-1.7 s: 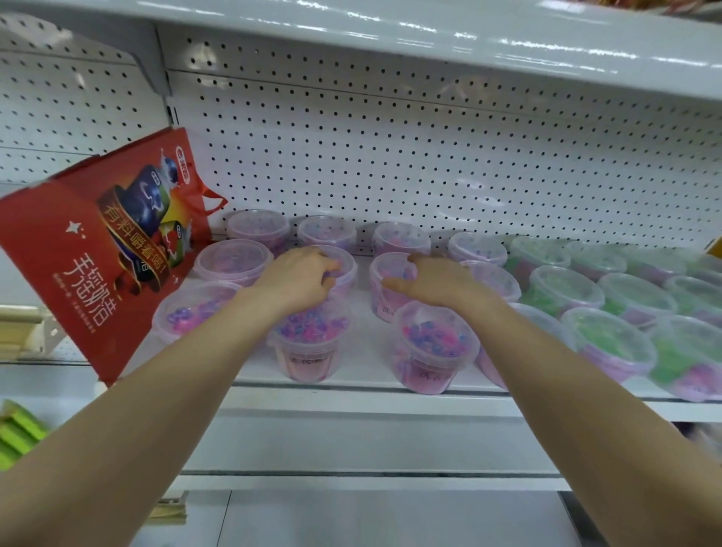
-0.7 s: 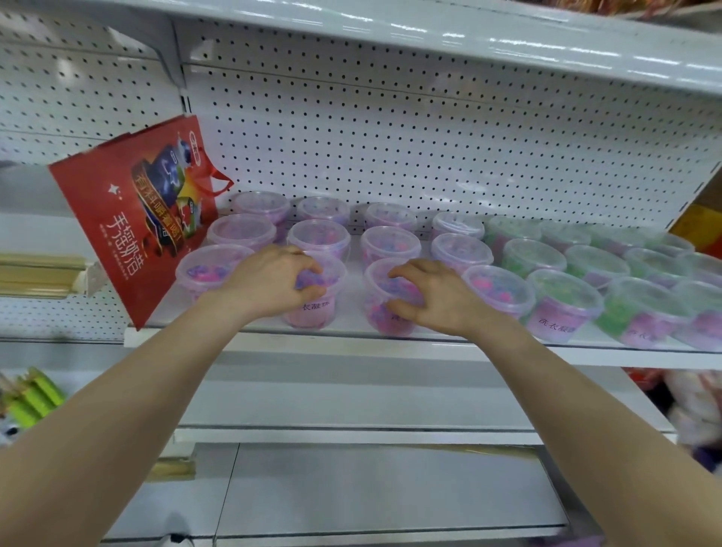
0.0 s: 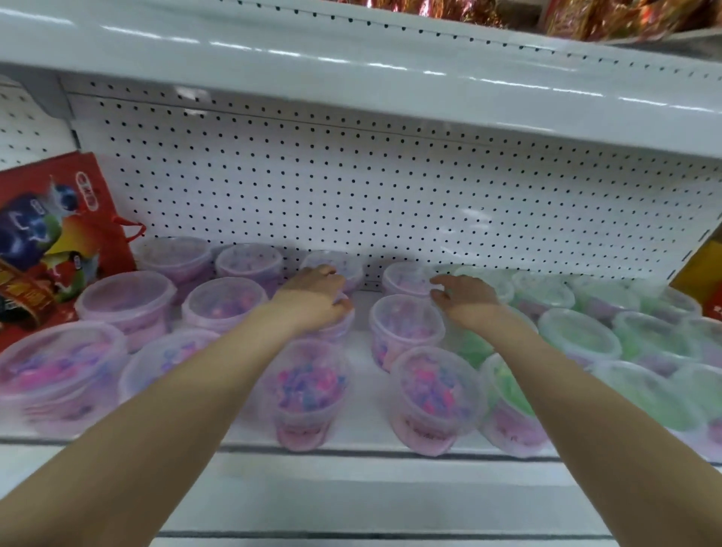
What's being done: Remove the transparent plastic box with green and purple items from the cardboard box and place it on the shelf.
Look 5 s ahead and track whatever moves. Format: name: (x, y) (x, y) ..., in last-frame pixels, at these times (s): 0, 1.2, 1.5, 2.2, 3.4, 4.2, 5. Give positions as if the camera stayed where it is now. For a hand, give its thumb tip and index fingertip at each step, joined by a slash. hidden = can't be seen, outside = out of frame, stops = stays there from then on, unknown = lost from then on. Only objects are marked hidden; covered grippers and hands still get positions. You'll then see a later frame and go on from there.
clear tub of pink and blue pods: (435, 400) (435, 400) (425, 409) (417, 402) (417, 402) (421, 405) (402, 391)
clear tub of green and purple pods: (513, 408) (513, 408) (513, 408) (513, 408) (513, 408) (525, 405) (530, 406)
clear tub of pink and blue pods: (331, 321) (330, 320) (315, 319) stops
clear tub of pink and blue pods: (405, 328) (399, 329) (407, 329) (407, 329) (428, 323) (407, 324) (407, 324)
clear tub of green and purple pods: (496, 333) (496, 333) (496, 333) (496, 333) (473, 322) (488, 320) (488, 320)
left hand: (346, 300)/(341, 287) (343, 333)/(344, 324) (352, 415)/(347, 360) (370, 350)/(352, 350) (445, 325)/(434, 320) (461, 426)/(449, 391) (536, 344)/(521, 323)
right hand: (433, 290)/(430, 280) (400, 324)/(415, 305) (415, 386)/(435, 370) (452, 387)/(434, 356) (482, 326)/(486, 317) (546, 438)/(528, 395) (601, 325)/(594, 308)

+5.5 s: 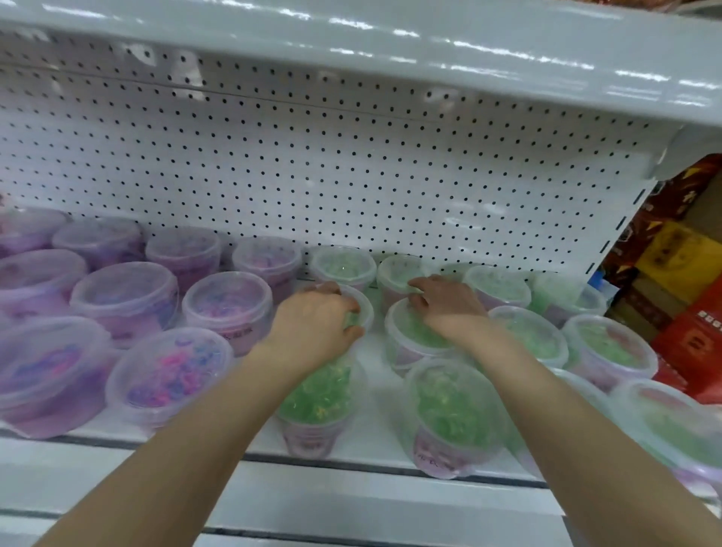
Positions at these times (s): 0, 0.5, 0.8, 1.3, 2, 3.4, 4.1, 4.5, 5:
clear tub of green and purple pods: (453, 417) (453, 417) (453, 417) (444, 415) (432, 418) (432, 418) (451, 428) (465, 431) (465, 431)
clear tub of green and purple pods: (570, 412) (570, 412) (570, 412) (570, 412) (570, 412) (570, 412) (540, 421) stops
clear tub of green and purple pods: (352, 309) (346, 309) (347, 311) (329, 316) stops
clear tub of green and purple pods: (415, 334) (407, 329) (410, 332) (419, 341) (419, 341) (445, 328) (426, 325) stops
clear tub of green and purple pods: (530, 336) (530, 336) (530, 336) (530, 336) (530, 336) (496, 338) (507, 333) stops
left hand: (361, 327)/(358, 306) (357, 328)/(357, 305) (342, 330)/(344, 322) (327, 437)/(317, 398) (360, 408)/(346, 380) (444, 337)/(443, 325) (462, 461)/(443, 423) (517, 416)/(487, 400) (558, 378)/(516, 348)
right hand: (414, 294)/(410, 283) (388, 332)/(417, 302) (411, 327)/(424, 300) (429, 439)/(443, 419) (494, 405)/(493, 385) (503, 336)/(517, 310) (559, 455)/(559, 430) (621, 417)/(613, 393) (608, 359)/(623, 344)

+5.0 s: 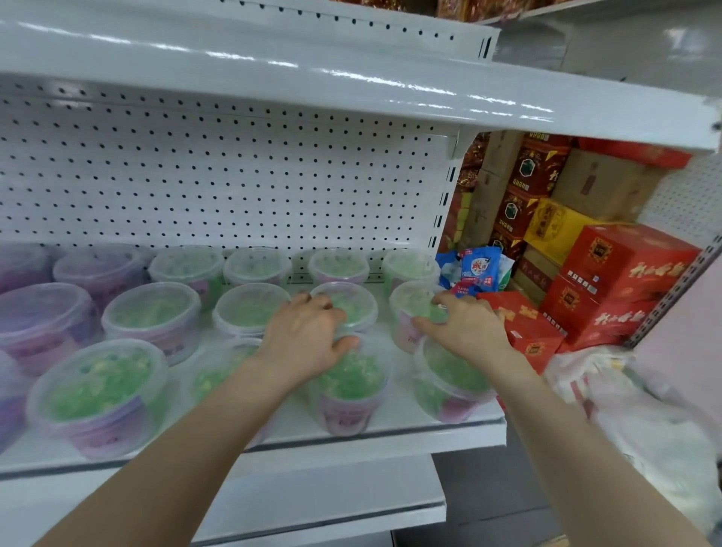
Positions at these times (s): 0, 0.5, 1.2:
left hand: (357, 339)/(339, 319) (355, 288)/(339, 278) (373, 384)/(362, 357)
right hand: (416, 317)/(437, 302) (396, 276)/(415, 268) (439, 365)/(465, 351)

